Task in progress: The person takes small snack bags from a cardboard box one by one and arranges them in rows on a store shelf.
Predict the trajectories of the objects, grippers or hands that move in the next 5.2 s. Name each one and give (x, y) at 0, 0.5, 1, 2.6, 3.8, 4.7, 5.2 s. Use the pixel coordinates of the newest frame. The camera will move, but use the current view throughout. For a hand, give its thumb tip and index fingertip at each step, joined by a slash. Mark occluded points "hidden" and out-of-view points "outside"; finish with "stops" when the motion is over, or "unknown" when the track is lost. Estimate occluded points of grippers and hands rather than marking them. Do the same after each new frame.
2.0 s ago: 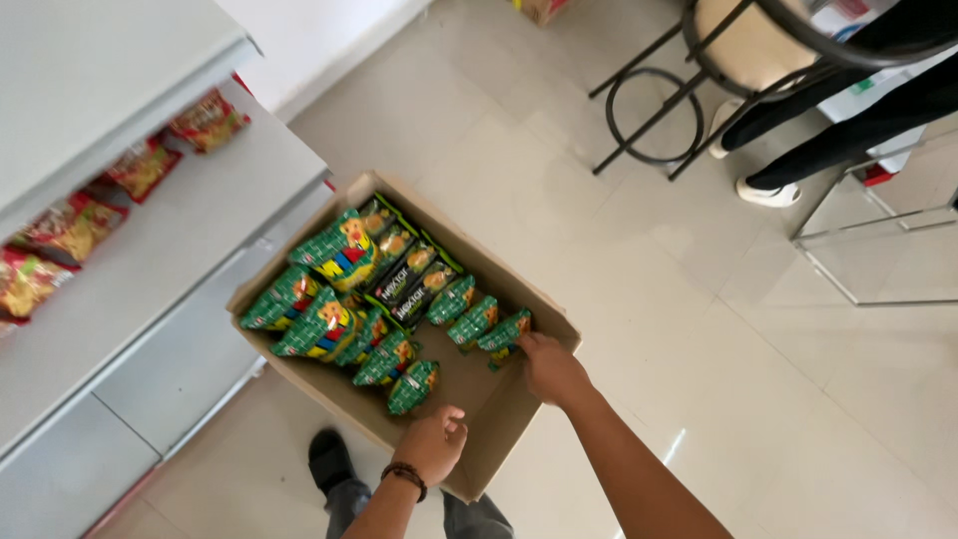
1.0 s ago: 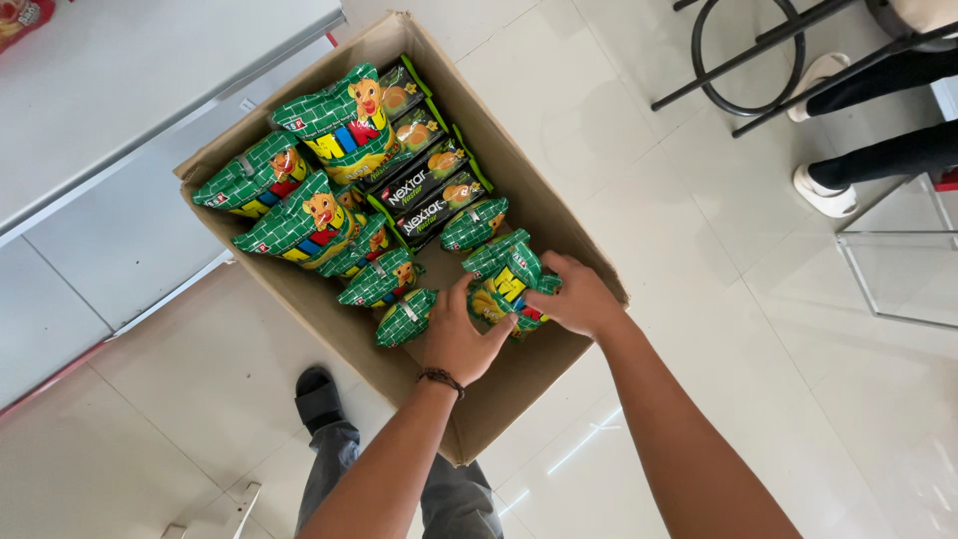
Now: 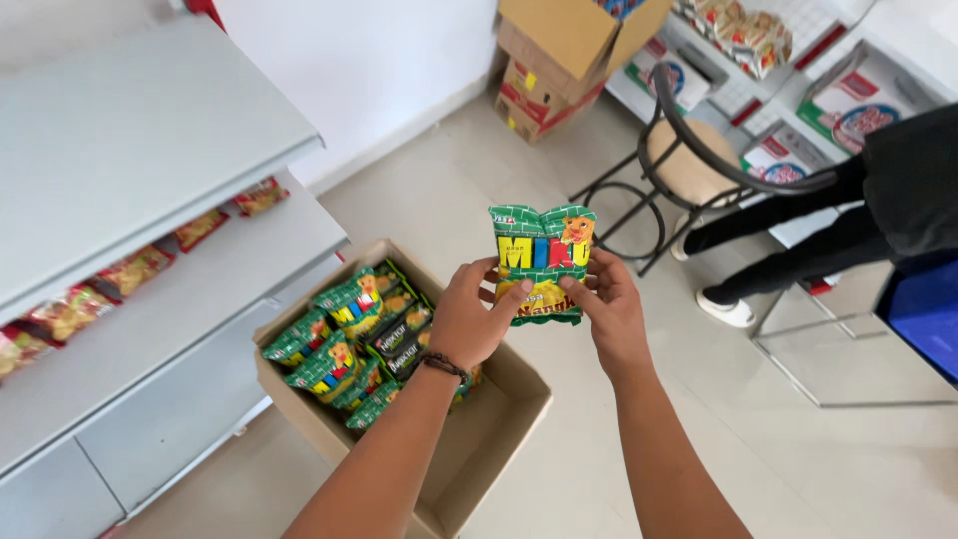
green Miku snack bag: (540, 264) outside hidden hidden hidden hidden hidden
green Miku snack bag: (373, 407) hidden hidden hidden hidden (411, 420) (420, 380)
left hand: (530, 280)/(500, 263) outside unknown
right hand: (556, 280)/(575, 248) outside unknown

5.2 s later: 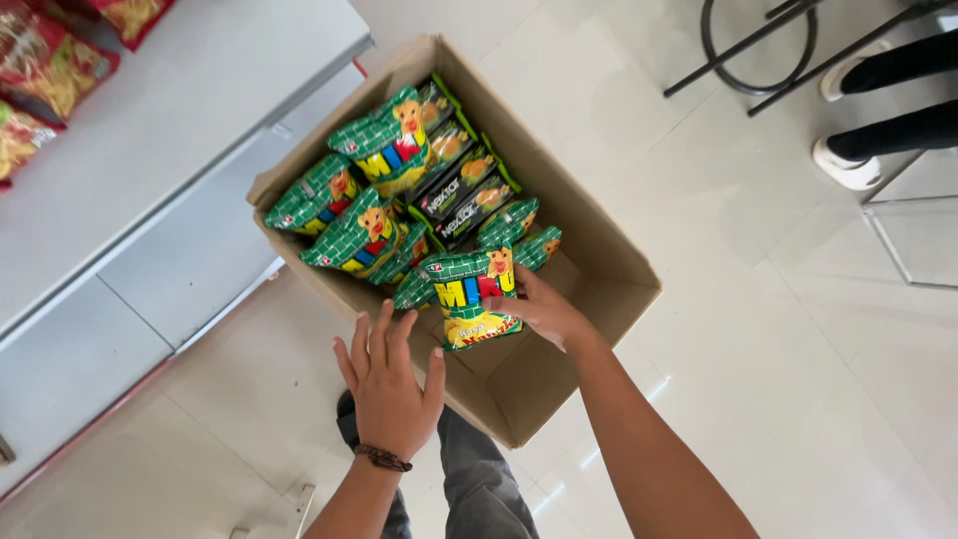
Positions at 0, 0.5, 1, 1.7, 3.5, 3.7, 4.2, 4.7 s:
green Miku snack bag: (474, 296) (512, 212) hidden hidden hidden hidden hidden hidden
left hand: (435, 352)/(414, 316) (552, 251)/(426, 171) unknown
right hand: (484, 304)/(481, 268) (571, 256)/(568, 193) unknown

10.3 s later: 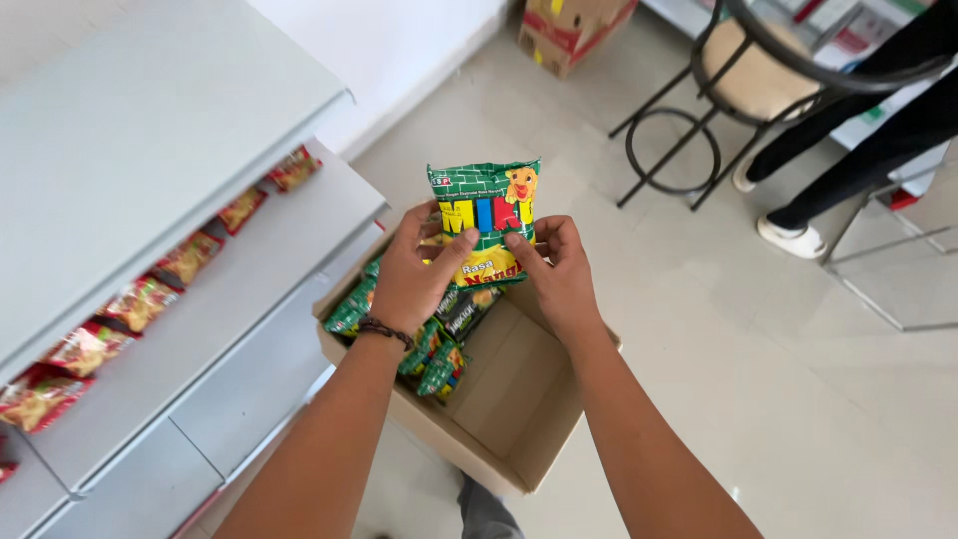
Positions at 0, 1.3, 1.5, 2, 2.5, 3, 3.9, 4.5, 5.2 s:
green Miku snack bag: (442, 370) (442, 370) (442, 370) (442, 370) (442, 370) (442, 370) (442, 370) (435, 363) (447, 325)

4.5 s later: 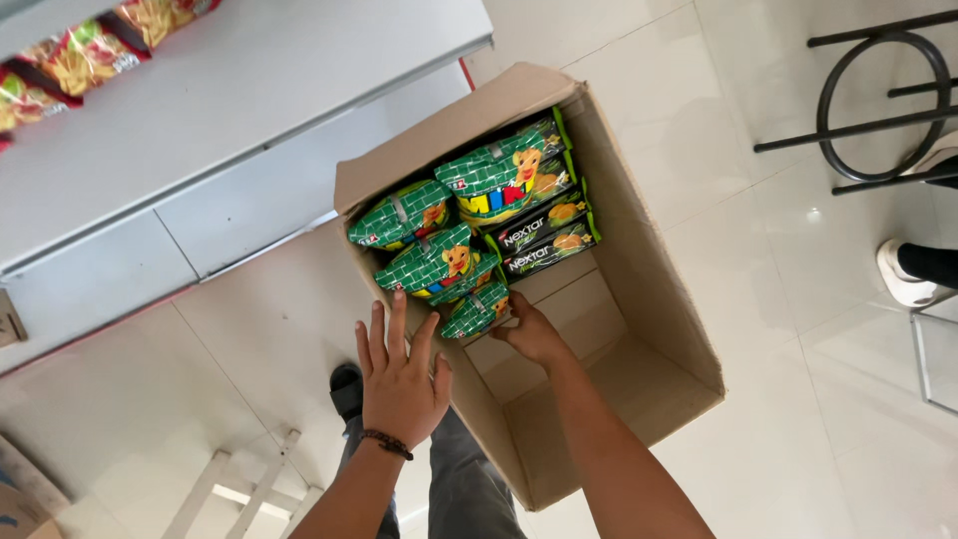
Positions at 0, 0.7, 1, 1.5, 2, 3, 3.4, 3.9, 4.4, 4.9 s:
green Miku snack bag: (476, 310) (545, 363) (733, 413) hidden hidden hidden hidden hidden hidden hidden
left hand: (441, 354)/(435, 316) (471, 364)/(457, 321) (675, 371)/(579, 245) unknown
right hand: (490, 331)/(505, 291) (532, 358)/(558, 313) (695, 371)/(697, 278) unknown

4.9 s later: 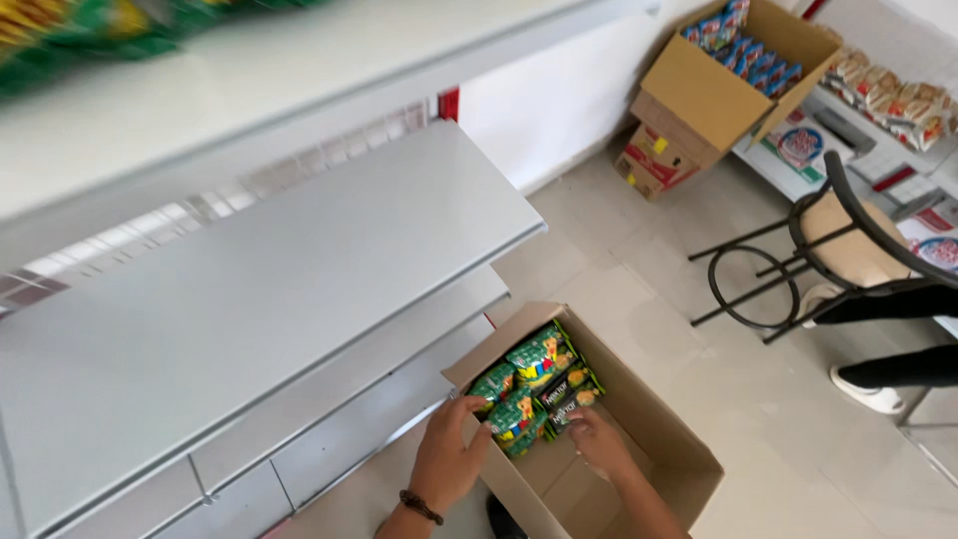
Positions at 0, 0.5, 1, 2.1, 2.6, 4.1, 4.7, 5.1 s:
green Miku snack bag: (512, 416) (516, 410) (521, 412) (636, 461) (23, 245) outside outside outside
left hand: (485, 424)/(483, 402) (505, 428)/(483, 402) (501, 431)/(478, 405) outside/(553, 473) unknown
right hand: (571, 426)/(563, 417) (532, 420)/(535, 389) (530, 425)/(534, 402) (676, 509)/(685, 413) outside/(190, 187) outside outside outside

